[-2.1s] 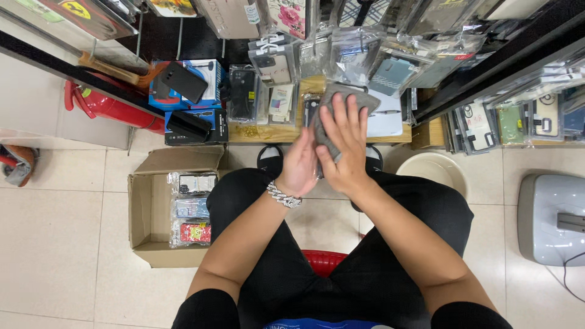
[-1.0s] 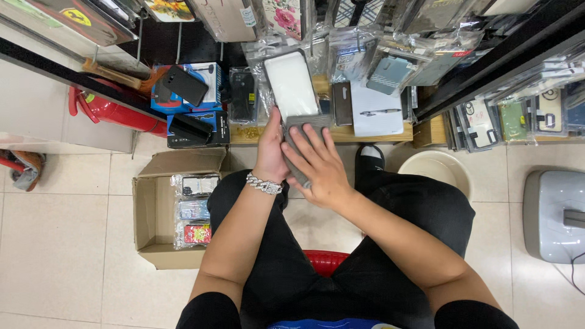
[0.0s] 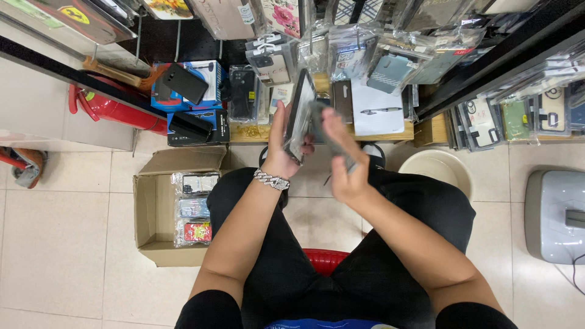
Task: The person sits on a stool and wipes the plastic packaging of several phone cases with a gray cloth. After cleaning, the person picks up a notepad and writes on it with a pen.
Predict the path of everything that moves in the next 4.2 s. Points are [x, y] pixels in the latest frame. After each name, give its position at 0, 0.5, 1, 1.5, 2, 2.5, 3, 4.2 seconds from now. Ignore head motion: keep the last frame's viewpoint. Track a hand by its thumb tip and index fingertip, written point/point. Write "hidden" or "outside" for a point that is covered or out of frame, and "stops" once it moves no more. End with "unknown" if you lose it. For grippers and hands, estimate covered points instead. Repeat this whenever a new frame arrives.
gray cloth: [329, 135] [332, 136] [307, 142] [358, 104] [300, 164] [312, 154] [321, 146] [333, 129]
bagged white phone case with black rim: [300, 115] [296, 120] [314, 108] [331, 150] [271, 100] [302, 104] [315, 113] [320, 137]
left hand: [281, 108]/[305, 108] [283, 108]/[307, 123] [301, 122]/[318, 129] [332, 142]/[343, 120] [258, 104]/[262, 90] [297, 123]/[291, 92] [303, 150]/[294, 113] [325, 158]/[332, 134]
right hand: [337, 163]/[324, 124] [355, 136]/[337, 118] [309, 171]/[297, 139] [365, 116]/[358, 87] [303, 185]/[291, 158] [315, 188]/[299, 152] [322, 187]/[305, 146] [328, 173]/[311, 133]

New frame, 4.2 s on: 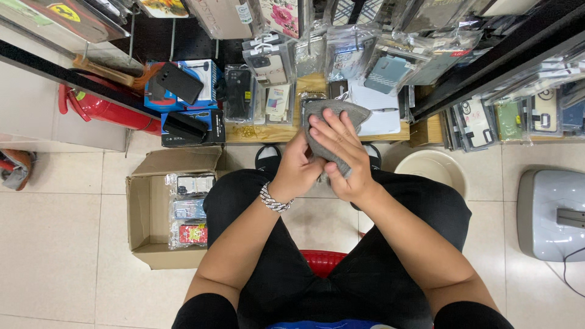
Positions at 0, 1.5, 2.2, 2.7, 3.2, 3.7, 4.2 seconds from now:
gray cloth: [334, 130] [325, 136] [321, 128] [326, 130] [362, 147] [326, 134] [343, 128]
bagged white phone case with black rim: [320, 137] [311, 170] [316, 174] [317, 177] [305, 174] [317, 175] [305, 162]
left hand: [324, 159]/[332, 134] [315, 153]/[310, 102] [324, 157]/[335, 130] [325, 160]/[335, 133] [303, 158]/[308, 106] [315, 158]/[314, 112] [301, 150]/[295, 105]
right hand: [329, 175]/[312, 134] [325, 168]/[307, 140] [312, 172]/[296, 137] [313, 173]/[296, 141] [368, 143]/[338, 133] [326, 157]/[316, 126] [366, 111]/[382, 127]

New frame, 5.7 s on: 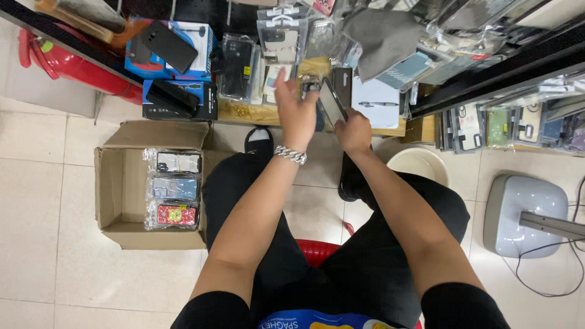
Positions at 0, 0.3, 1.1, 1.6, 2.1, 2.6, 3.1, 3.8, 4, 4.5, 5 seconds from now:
bagged white phone case with black rim: [333, 102] [316, 93] [306, 104] hidden hidden hidden hidden hidden hidden hidden hidden
stack of bagged phone cases: [314, 102] [314, 102] [310, 96] [311, 107] [321, 122] [365, 293] outside outside outside outside outside
left hand: [316, 97]/[283, 72] [363, 162]/[359, 149] [358, 190]/[361, 171] [385, 190]/[372, 180] [185, 182]/[185, 188] [206, 206]/[199, 194] [303, 266]/[285, 237] [280, 291]/[227, 238] [286, 270]/[235, 229] [317, 260]/[262, 207] [315, 263]/[286, 207]
right hand: [339, 124]/[345, 117] [316, 120]/[322, 104] [296, 117]/[323, 119] [296, 124]/[321, 129] [305, 133]/[321, 119] [323, 246]/[328, 211] [291, 281]/[312, 239] [262, 272]/[281, 226] [260, 271]/[284, 224] [298, 264]/[316, 241] [327, 274]/[319, 254]

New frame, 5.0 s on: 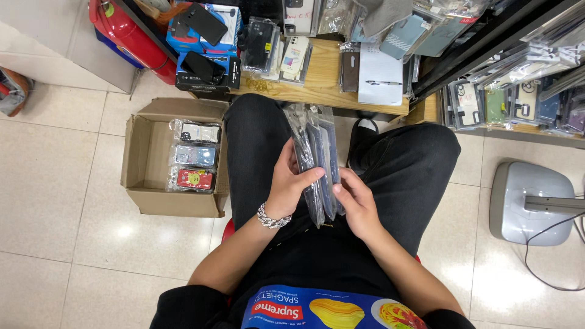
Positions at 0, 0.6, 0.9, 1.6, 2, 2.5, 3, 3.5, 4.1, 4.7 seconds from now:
stack of bagged phone cases: [316, 164] [316, 166] [315, 166] [306, 180] [268, 190] [267, 175] [297, 158] [418, 137] [410, 145] [401, 139]
yellow rubber band: hidden hidden hidden hidden hidden hidden hidden hidden [259, 90] [280, 79]
left hand: [324, 173]/[300, 136] [328, 178]/[302, 138] [330, 177]/[303, 139] [305, 180]/[291, 156] [284, 208]/[268, 180] [284, 193]/[259, 164] [301, 183]/[284, 142] [261, 106]/[259, 101] [274, 105]/[274, 95] [278, 80]/[281, 81]
right hand: [334, 190]/[328, 175] [322, 195]/[325, 176] [323, 195]/[325, 177] [320, 208]/[318, 196] [278, 212]/[283, 171] [270, 198]/[279, 144] [294, 188]/[308, 165] [405, 155]/[420, 141] [398, 162]/[409, 147] [390, 156]/[393, 144]

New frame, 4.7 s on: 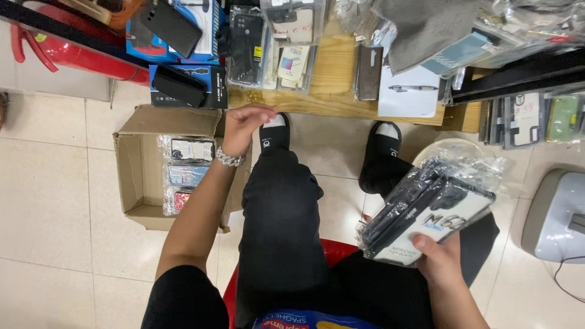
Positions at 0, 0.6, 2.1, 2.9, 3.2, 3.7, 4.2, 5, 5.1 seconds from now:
stack of bagged phone cases: [431, 210] [380, 301] outside [355, 116] [351, 135] [399, 258] [444, 312] outside outside
yellow rubber band: [271, 117] [327, 295] hidden hidden hidden hidden hidden hidden hidden
left hand: [269, 119]/[273, 120] [338, 309]/[324, 304] [322, 125]/[321, 124] [260, 281]/[242, 283] [252, 271]/[234, 277] outside/[309, 312] [324, 300]/[318, 300] [316, 325]/[328, 315] [311, 319]/[320, 304]
right hand: [415, 240]/[419, 209] outside/[366, 294] outside [331, 136]/[358, 109] [350, 154]/[366, 134] [387, 285]/[391, 253] outside/[423, 301] outside outside

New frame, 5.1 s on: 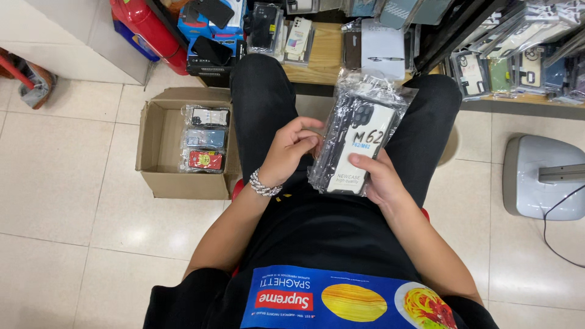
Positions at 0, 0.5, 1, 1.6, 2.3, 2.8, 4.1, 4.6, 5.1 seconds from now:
stack of bagged phone cases: [359, 142] [403, 164] [349, 140] [348, 105] [312, 120] [295, 98] [280, 119] [272, 99] [263, 105]
yellow rubber band: hidden [326, 165] [305, 147] [368, 140] [317, 127] [298, 103] [283, 131] [275, 105] [266, 108]
white lined notepad: [383, 51] [383, 51] [383, 51] [383, 51] [383, 51] [383, 51] [381, 57] [377, 44] [352, 49]
black and silver pen: [385, 58] [385, 58] [385, 58] [385, 58] [385, 58] [385, 58] hidden hidden [373, 135]
left hand: [315, 143]/[322, 128] [321, 149]/[319, 142] [307, 99]/[299, 127] [359, 155]/[334, 181] [311, 115]/[301, 102] [293, 92]/[283, 83] [259, 108]/[279, 110] [265, 91]/[255, 86] [251, 99]/[225, 86]
right hand: [351, 159]/[346, 143] [401, 174]/[376, 181] [342, 182]/[356, 161] [341, 136]/[363, 138] [314, 156]/[364, 102] [367, 82]/[367, 77] [384, 82]/[385, 84] [382, 68]/[380, 69] [374, 105]/[377, 110]

